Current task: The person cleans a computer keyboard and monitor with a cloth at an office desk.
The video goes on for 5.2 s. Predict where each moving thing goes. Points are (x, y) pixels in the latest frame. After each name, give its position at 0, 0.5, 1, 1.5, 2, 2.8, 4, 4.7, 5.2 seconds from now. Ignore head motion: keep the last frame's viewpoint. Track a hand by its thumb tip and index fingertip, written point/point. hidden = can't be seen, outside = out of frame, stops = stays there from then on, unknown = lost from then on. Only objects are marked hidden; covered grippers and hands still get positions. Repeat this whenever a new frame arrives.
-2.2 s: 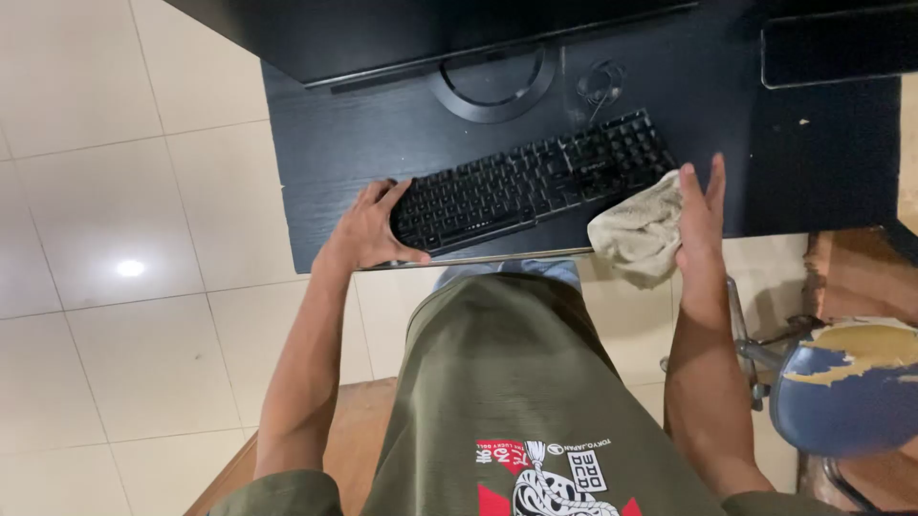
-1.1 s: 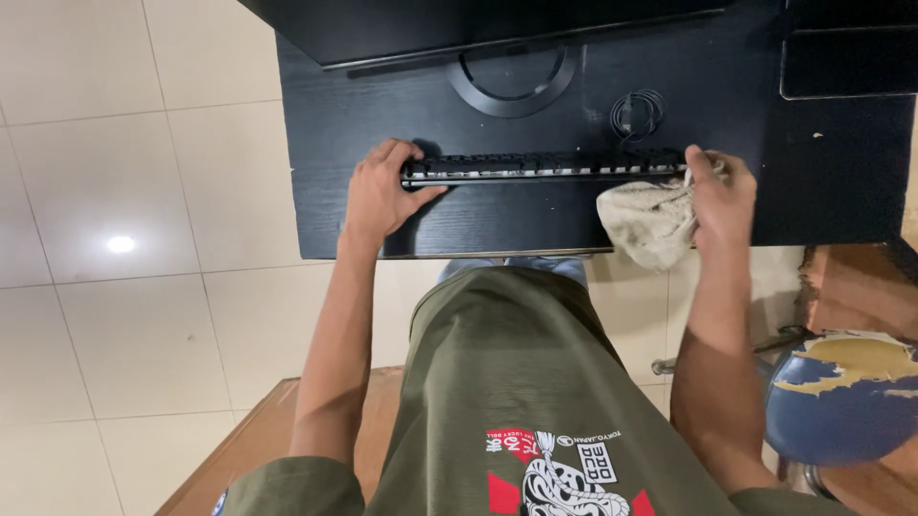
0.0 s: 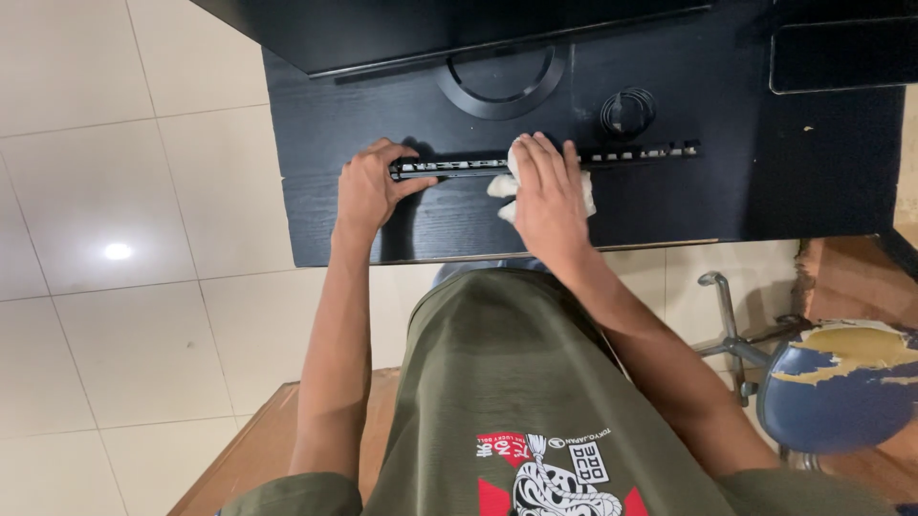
black wired keyboard: (545, 161) (540, 161) (544, 161) (542, 164) (542, 163) (541, 167) (539, 169) (520, 168) (506, 169)
off-white cleaning cloth: (534, 186) (649, 177) (621, 182) (602, 194) (649, 184) (651, 187) (536, 193) (527, 189) (487, 202)
left hand: (436, 182)/(413, 158) (437, 182)/(415, 156) (438, 182)/(412, 157) (435, 183)/(412, 158) (436, 185)/(414, 163) (429, 185)/(407, 157) (429, 188)/(403, 166) (419, 187)/(393, 161) (406, 191)/(370, 137)
right hand: (522, 183)/(519, 143) (671, 177)/(687, 129) (607, 179)/(626, 131) (617, 175)/(630, 139) (667, 176)/(679, 147) (685, 185)/(696, 137) (551, 205)/(544, 163) (488, 197)/(463, 169) (483, 186)/(455, 166)

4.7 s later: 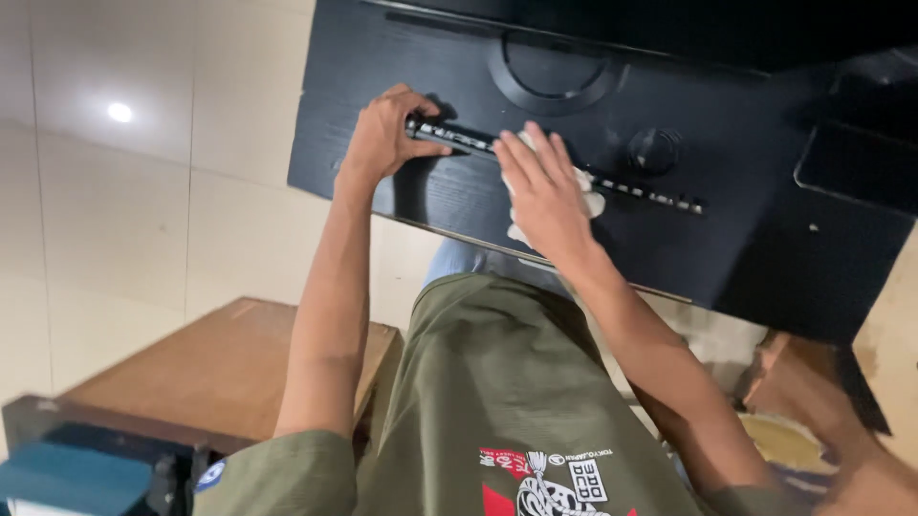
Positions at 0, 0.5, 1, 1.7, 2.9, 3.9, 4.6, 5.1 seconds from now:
black wired keyboard: (554, 168) (541, 161) (544, 171) (534, 173) (545, 178) (554, 182) (553, 187) (537, 167)
off-white cleaning cloth: (554, 189) (510, 187) (452, 164) (465, 182) (457, 167) (480, 189) (633, 248) (638, 226)
left hand: (448, 149)/(431, 113) (433, 147)/(417, 78) (427, 155)/(423, 122) (405, 152)/(401, 128) (409, 160)/(420, 127) (414, 157)/(427, 129) (422, 161)/(433, 134) (465, 174)/(481, 129)
right hand: (513, 183)/(499, 145) (512, 170)/(492, 139) (434, 166)/(426, 120) (479, 177)/(473, 140) (457, 181)/(450, 145) (432, 173)/(430, 129) (656, 267)/(691, 218) (650, 237)/(681, 190)

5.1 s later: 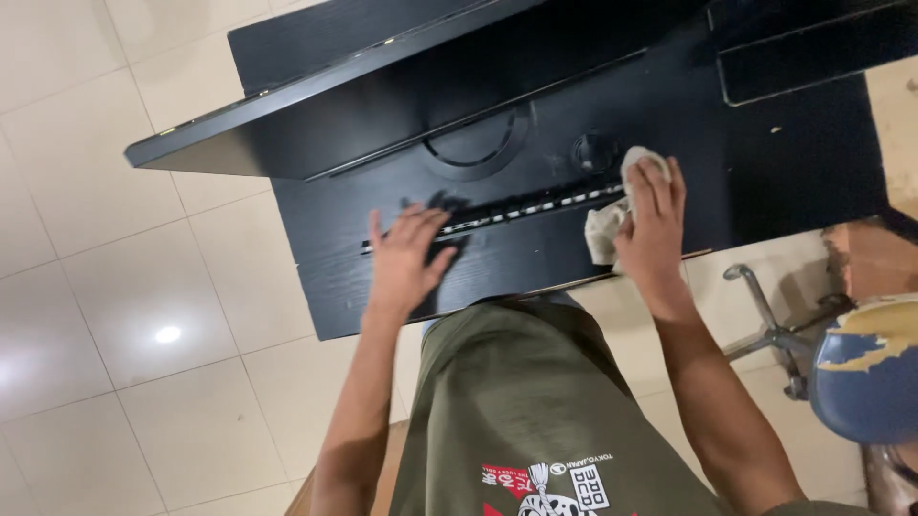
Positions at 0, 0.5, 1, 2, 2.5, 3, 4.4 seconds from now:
black wired keyboard: (505, 215) (511, 219) (516, 216) (515, 220) (513, 223) (513, 234) (505, 238)
off-white cleaning cloth: (617, 212) (627, 222) (628, 225) (649, 248) (644, 253) (653, 265) (647, 249)
left hand: (452, 253)/(444, 214) (545, 226)/(522, 202) (540, 227)/(518, 206) (540, 234)/(522, 209) (537, 242)/(521, 214) (524, 269)/(520, 230) (521, 273)/(517, 235)
right hand: (634, 214)/(632, 167) (645, 212)/(648, 166) (648, 203)/(651, 174) (651, 217)/(641, 190) (643, 222)/(633, 194) (663, 252)/(645, 213) (636, 224)/(614, 182)

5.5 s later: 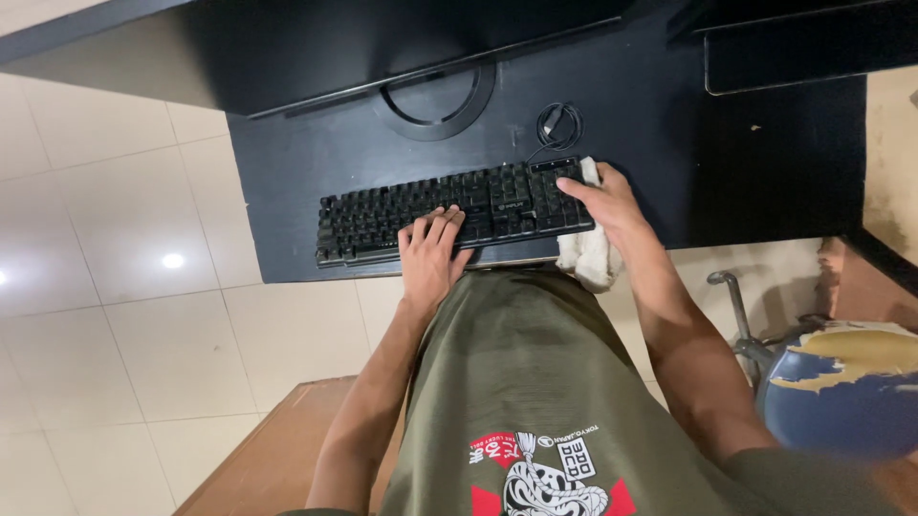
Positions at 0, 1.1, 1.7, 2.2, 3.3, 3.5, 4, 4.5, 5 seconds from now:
off-white cleaning cloth: (588, 242) (596, 229) (615, 208) (586, 173) (569, 196) (576, 207) (574, 195) (561, 203) (596, 249)
left hand: (469, 251)/(460, 211) (446, 221)/(411, 198) (444, 212)/(409, 203) (447, 217)/(412, 209) (445, 221)/(411, 206) (444, 222)/(410, 202) (447, 222)/(412, 200) (450, 212)/(412, 192) (446, 207)/(416, 184)
right hand: (561, 183)/(570, 171) (579, 204)/(593, 165) (613, 179)/(617, 150) (578, 209)/(564, 157) (564, 200)/(551, 180) (581, 205)/(559, 184) (583, 208)/(553, 189) (574, 226)/(548, 210) (566, 193)/(606, 156)

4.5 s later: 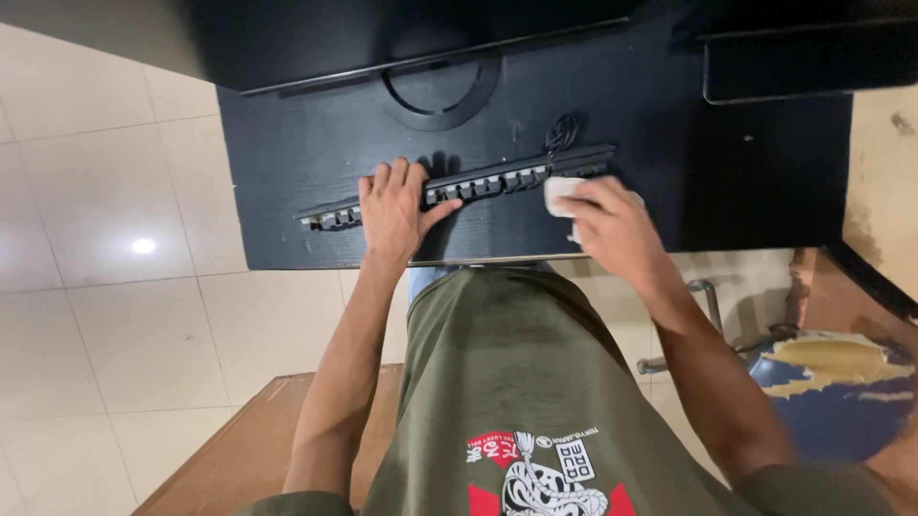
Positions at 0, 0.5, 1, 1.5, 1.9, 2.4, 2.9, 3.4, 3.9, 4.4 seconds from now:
black wired keyboard: (459, 188) (458, 190) (462, 198) (465, 199) (463, 200) (463, 200) (463, 200) (463, 201) (468, 199) (482, 198)
off-white cleaning cloth: (572, 199) (600, 247) (599, 244) (612, 236) (625, 237) (623, 237) (623, 240) (598, 247) (590, 238) (596, 232)
left hand: (459, 203)/(422, 181) (454, 198)/(424, 174) (464, 183)/(447, 156) (451, 222)/(440, 191) (453, 225)/(443, 196) (445, 225)/(428, 192) (412, 230)/(395, 204) (363, 189)/(321, 171) (344, 187)/(332, 185) (355, 195)/(339, 188)
right hand: (584, 223)/(560, 206) (575, 190)/(613, 156) (569, 184)/(594, 190) (581, 213)/(597, 171) (574, 237)/(579, 193) (570, 235)/(581, 187) (562, 243)/(570, 198) (572, 208)/(605, 165) (594, 174)/(617, 153) (616, 168)/(633, 154)

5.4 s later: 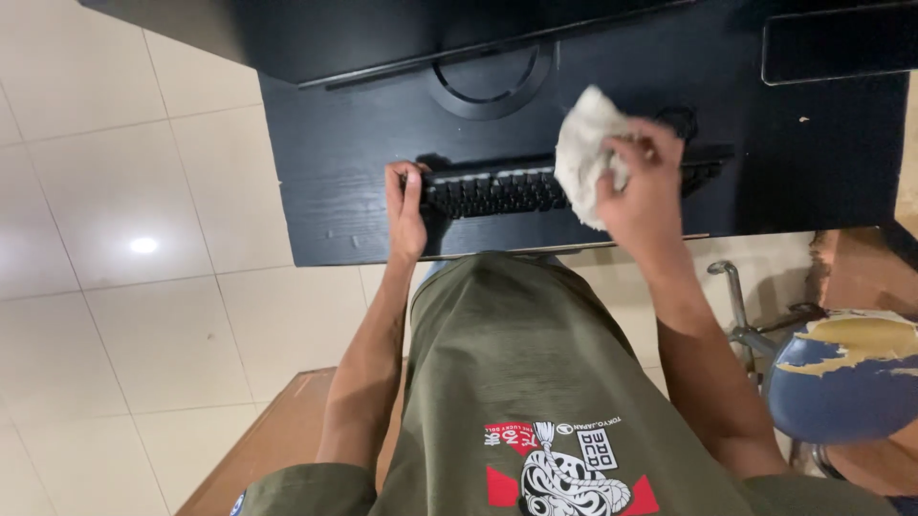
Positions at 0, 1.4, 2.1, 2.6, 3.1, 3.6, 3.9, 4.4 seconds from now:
black wired keyboard: (562, 186) (561, 187) (570, 186) (566, 178) (574, 195) (572, 188) (572, 188) (581, 181)
off-white cleaning cloth: (591, 155) (576, 170) (520, 184) (521, 179) (480, 193) (553, 205) (561, 202) (464, 199)
left hand: (412, 174)/(418, 173) (429, 233)/(420, 194) (423, 213)/(413, 185) (421, 217)/(411, 195) (419, 221)/(418, 194) (426, 218)/(420, 192) stops
right hand: (607, 175)/(607, 144) (567, 204)/(570, 172) (495, 221)/(475, 181) (523, 199)/(513, 164) (445, 215)/(435, 193) (566, 194)/(564, 171) (569, 180)/(574, 174) (469, 215)/(439, 181)

